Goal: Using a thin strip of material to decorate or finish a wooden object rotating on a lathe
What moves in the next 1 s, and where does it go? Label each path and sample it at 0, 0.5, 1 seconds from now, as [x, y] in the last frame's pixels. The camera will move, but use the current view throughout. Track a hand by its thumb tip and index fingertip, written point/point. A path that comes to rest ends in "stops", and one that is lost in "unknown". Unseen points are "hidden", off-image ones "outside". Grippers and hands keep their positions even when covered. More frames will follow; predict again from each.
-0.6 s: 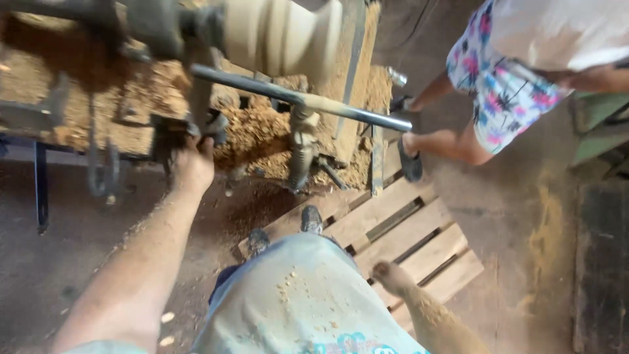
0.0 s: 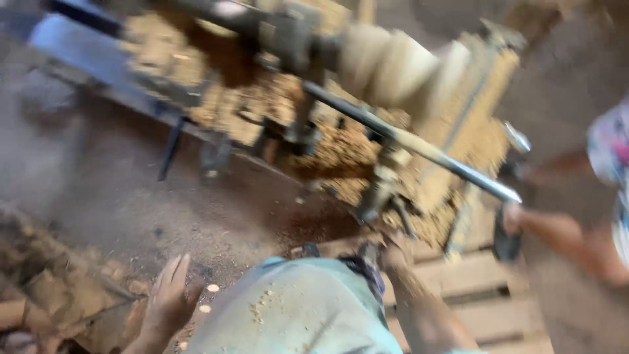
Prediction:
left hand: [205, 282]/[188, 257] [220, 285]/[216, 269] [216, 276]/[216, 272]

